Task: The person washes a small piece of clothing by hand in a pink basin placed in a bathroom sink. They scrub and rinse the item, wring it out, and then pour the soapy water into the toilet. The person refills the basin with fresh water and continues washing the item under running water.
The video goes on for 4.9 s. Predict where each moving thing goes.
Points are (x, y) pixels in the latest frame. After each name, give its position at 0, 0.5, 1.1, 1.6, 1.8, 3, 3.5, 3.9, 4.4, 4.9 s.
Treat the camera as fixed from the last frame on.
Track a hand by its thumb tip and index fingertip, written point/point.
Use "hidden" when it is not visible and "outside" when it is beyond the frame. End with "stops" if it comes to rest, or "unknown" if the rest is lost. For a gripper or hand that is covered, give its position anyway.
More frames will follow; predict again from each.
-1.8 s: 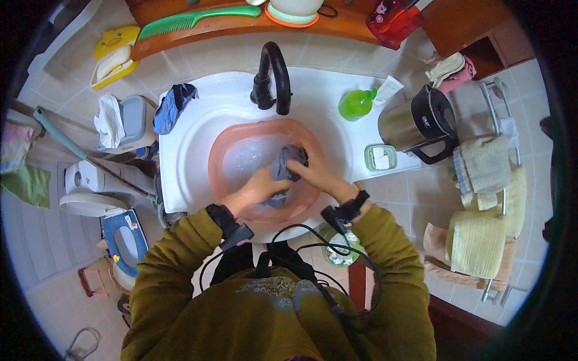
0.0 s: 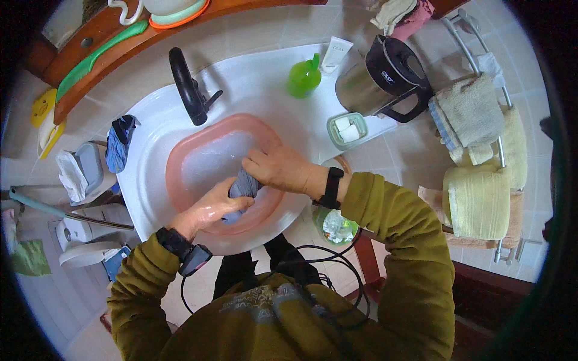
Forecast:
grey garment: (243, 188) (245, 186) (241, 175) (247, 189) (251, 188) (238, 185) (234, 169) (242, 180) (242, 192) (239, 190)
left hand: (251, 199)/(248, 194) (240, 200)/(231, 185) (236, 188)/(229, 164) (238, 181)/(259, 192) (246, 188)/(259, 193) (249, 191)/(238, 183) (226, 175)/(225, 173) (229, 178)/(235, 180) (224, 184)/(225, 180) (224, 178)/(227, 174)
right hand: (256, 172)/(250, 166) (255, 195)/(254, 185) (251, 186)/(247, 167) (239, 167)/(223, 154) (243, 152)/(233, 151) (227, 151)/(224, 153) (239, 150)/(231, 134) (256, 182)/(241, 161) (242, 213)/(241, 198) (237, 216)/(239, 212)

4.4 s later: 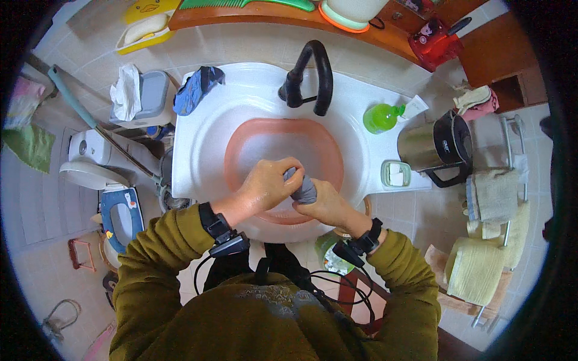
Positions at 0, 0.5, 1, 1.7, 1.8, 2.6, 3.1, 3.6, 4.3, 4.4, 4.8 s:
grey garment: (303, 188) (303, 185) (309, 170) (241, 153) (237, 160) (225, 161) (317, 170) (408, 161) (404, 171) stops
left hand: (299, 174)/(296, 171) (302, 169)/(302, 166) (301, 160)/(299, 156) (225, 150)/(226, 145) (221, 157)/(222, 151) (205, 165)/(222, 160) (301, 195)/(303, 167) (247, 187)/(252, 184) (228, 186)/(222, 181) (234, 183)/(229, 179) (230, 191)/(227, 188)
right hand: (297, 206)/(299, 193) (294, 207)/(294, 204) (306, 191)/(309, 177) (321, 193)/(318, 186) (323, 196)/(321, 188) (344, 182)/(355, 172) (319, 173)/(318, 158) (402, 176)/(416, 162) (329, 168)/(331, 167) (329, 164)/(333, 163) (336, 168)/(338, 166)

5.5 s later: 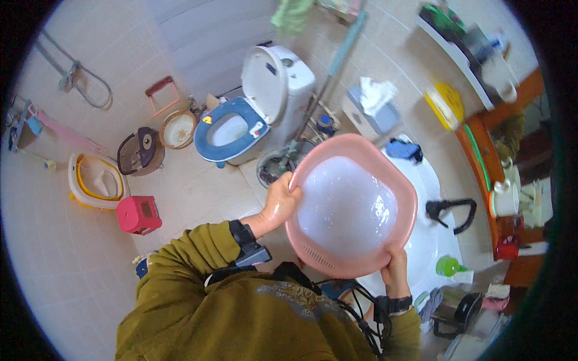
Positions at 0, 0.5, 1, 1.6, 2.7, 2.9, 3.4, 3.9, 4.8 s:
pink plastic basin: (350, 206) (258, 175) (258, 170) (281, 178) (284, 182) (289, 186) (285, 190) (274, 185) (251, 151)
toilet seat with blue cover: (230, 132) (230, 132) (230, 132) (230, 132) (231, 133) (227, 129) (249, 86) (259, 81) (251, 80)
left hand: (297, 188)/(298, 185) (213, 161)/(212, 164) (196, 156)/(202, 164) (211, 171)/(209, 173) (218, 165)/(217, 163) (215, 160)/(213, 157) (258, 111)/(257, 99) (282, 101)/(280, 91) (187, 183)/(191, 184)
right hand: (386, 246)/(386, 237) (303, 213)/(302, 204) (293, 193)/(292, 183) (296, 203)/(303, 194) (293, 208)/(302, 201) (299, 213)/(307, 207) (300, 223)/(307, 214) (292, 217)/(298, 210) (276, 172)/(278, 164)

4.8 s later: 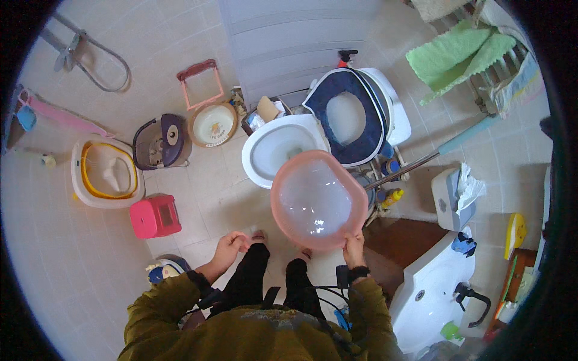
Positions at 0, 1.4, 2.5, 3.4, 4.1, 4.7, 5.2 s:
pink plastic basin: (319, 200) (316, 143) (272, 171) (291, 124) (295, 139) (442, 262) (438, 311)
left hand: (240, 237)/(246, 238) (220, 242)/(225, 242) (224, 235)/(228, 235) (230, 239)/(235, 240) (237, 236)/(243, 238) (273, 219)/(277, 222) (326, 231)/(327, 233)
right hand: (345, 234)/(348, 224) (336, 143)/(342, 129) (310, 189)/(309, 180) (305, 136)/(290, 120) (333, 150)/(333, 126) (425, 308)/(436, 293) (419, 336)/(422, 331)

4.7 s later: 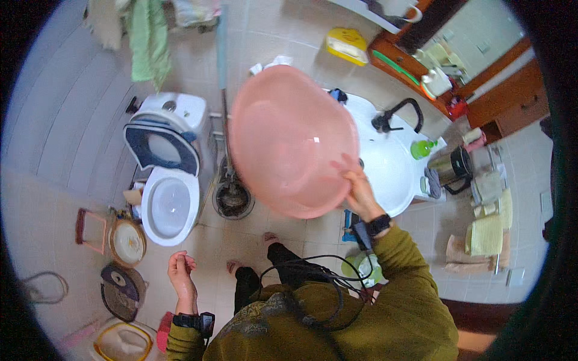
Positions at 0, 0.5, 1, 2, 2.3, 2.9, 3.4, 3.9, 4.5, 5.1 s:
pink plastic basin: (294, 142) (376, 158) (362, 164) (358, 167) stops
blue garment with black trim: (338, 95) (338, 95) (338, 95) (338, 95) (338, 95) (326, 102) (331, 102) (374, 152) (373, 166) (375, 164)
left hand: (178, 256)/(184, 254) (200, 227)/(205, 227) (224, 205)/(229, 207) (282, 192)/(285, 194) (320, 161)/(321, 166) (294, 152)/(298, 155) (306, 140)/(309, 143) (361, 144)/(364, 145) (359, 161)/(361, 163) (363, 157)/(365, 159)
right hand: (344, 176)/(340, 156) (397, 184)/(395, 179) (388, 177)/(389, 174) (428, 191)/(428, 188) (390, 159)/(386, 152) (337, 108)/(333, 95) (338, 109)/(341, 102) (387, 153)/(388, 147) (394, 132)/(395, 131) (378, 160)/(375, 153)

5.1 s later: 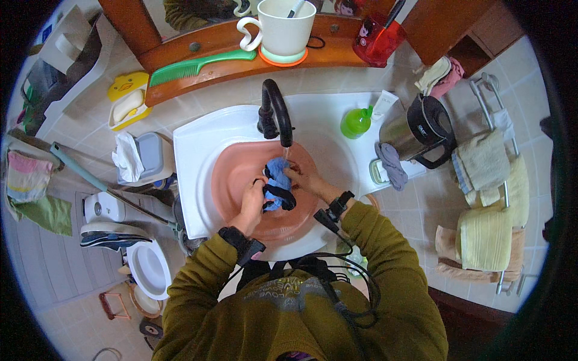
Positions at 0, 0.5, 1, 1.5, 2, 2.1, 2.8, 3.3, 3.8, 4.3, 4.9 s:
blue garment with black trim: (278, 184) (275, 191) (274, 189) (275, 192) (284, 183) (285, 180) (284, 186) (264, 177) (275, 175) (277, 182) (270, 176)
left hand: (260, 181)/(267, 181) (257, 169)/(263, 171) (275, 181)/(262, 166) (273, 169)/(272, 170) (263, 168)/(263, 173) (251, 161)/(255, 169) (257, 172)/(280, 171) (256, 164)/(269, 164) (265, 169)/(270, 172) (286, 186)/(287, 180) (267, 168)/(271, 167)
right hand: (286, 173)/(284, 161) (288, 185)/(285, 177) (284, 186)/(277, 174) (286, 192)/(286, 163) (306, 172)/(305, 165) (309, 167)/(307, 160) (310, 173)/(298, 168) (267, 186)/(267, 170) (305, 166)/(302, 160) (298, 137)/(296, 122) (278, 189)/(282, 176)

